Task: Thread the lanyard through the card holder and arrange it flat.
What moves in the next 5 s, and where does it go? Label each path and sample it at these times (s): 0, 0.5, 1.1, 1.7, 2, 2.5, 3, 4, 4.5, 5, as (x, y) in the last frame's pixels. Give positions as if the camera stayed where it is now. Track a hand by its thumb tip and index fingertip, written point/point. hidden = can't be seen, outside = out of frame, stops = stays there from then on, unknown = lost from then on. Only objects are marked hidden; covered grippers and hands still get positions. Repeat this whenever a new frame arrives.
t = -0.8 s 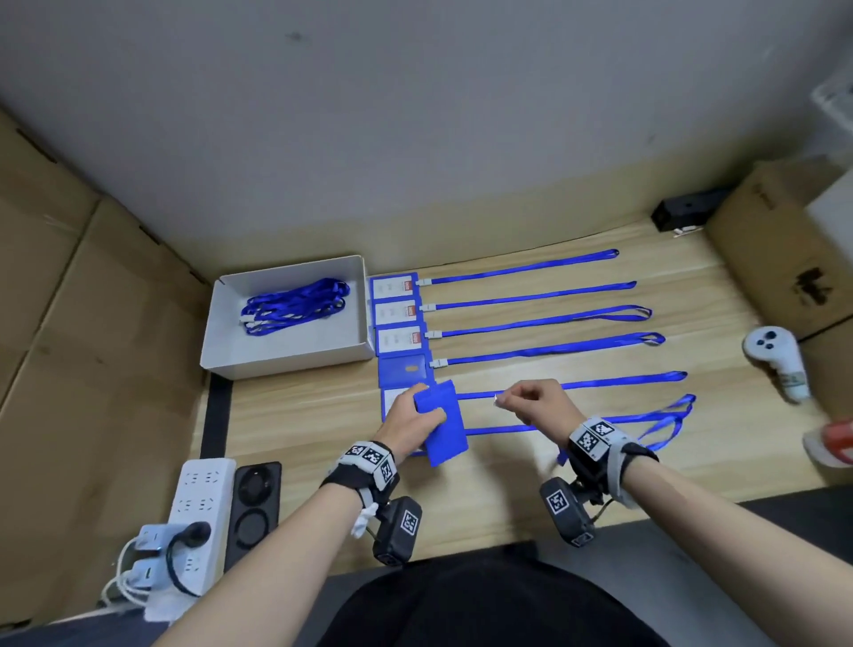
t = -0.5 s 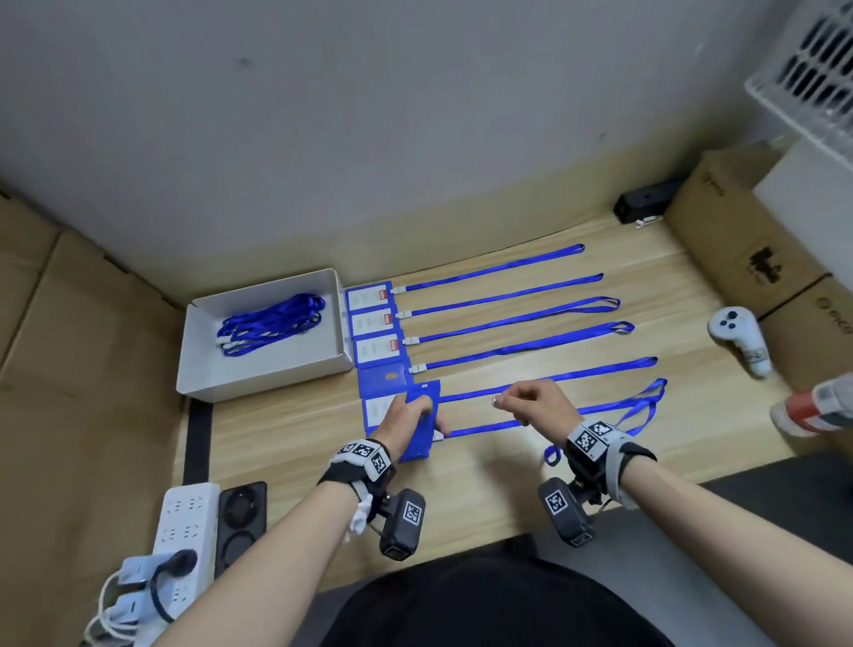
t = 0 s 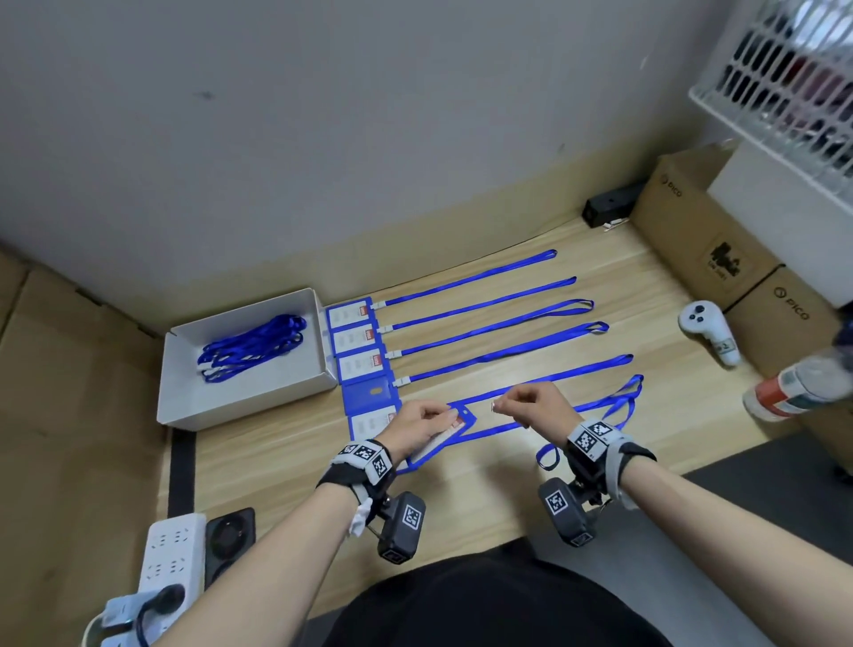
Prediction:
blue card holder: (439, 438) (453, 448) (449, 454) (434, 460) (432, 464) (421, 508) (399, 499) (394, 491) (410, 483) (394, 494)
blue lanyard with white clip: (616, 414) (615, 415) (614, 417) (603, 422) (596, 426) (559, 444) (547, 453) (514, 464) (524, 461) (533, 458)
left hand: (455, 412)/(457, 415) (472, 423)/(467, 432) (468, 429)/(461, 439) (451, 435)/(438, 443) (449, 438)/(434, 446) (411, 496)/(411, 484) (397, 524)/(407, 498) (405, 505)/(400, 503) (411, 485)/(403, 489) (518, 513)/(519, 463)
right hand: (493, 403)/(499, 414) (485, 432)/(486, 436) (480, 433)/(484, 439) (475, 456)/(465, 456) (465, 445)/(464, 456) (454, 490)/(463, 505) (424, 486)/(436, 498) (525, 459)/(530, 469) (537, 459)/(543, 468) (539, 459)/(547, 467)

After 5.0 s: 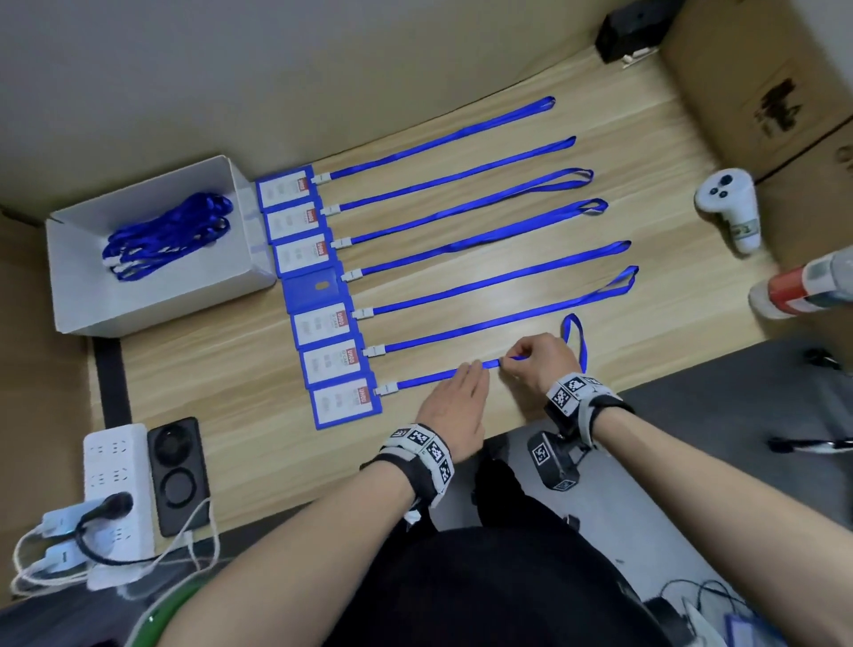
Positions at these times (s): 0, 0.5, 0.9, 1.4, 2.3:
blue lanyard with white clip: (497, 363) (524, 358) (537, 353) (520, 357) (525, 359)
left hand: (475, 421)/(482, 368) (481, 411)/(486, 357) (490, 405)/(489, 368) (561, 404)/(566, 358) (571, 389)/(569, 354)
right hand: (505, 363)/(512, 371) (557, 348)/(561, 358) (585, 337)/(596, 344) (587, 337)/(597, 344) (644, 318)/(660, 318)

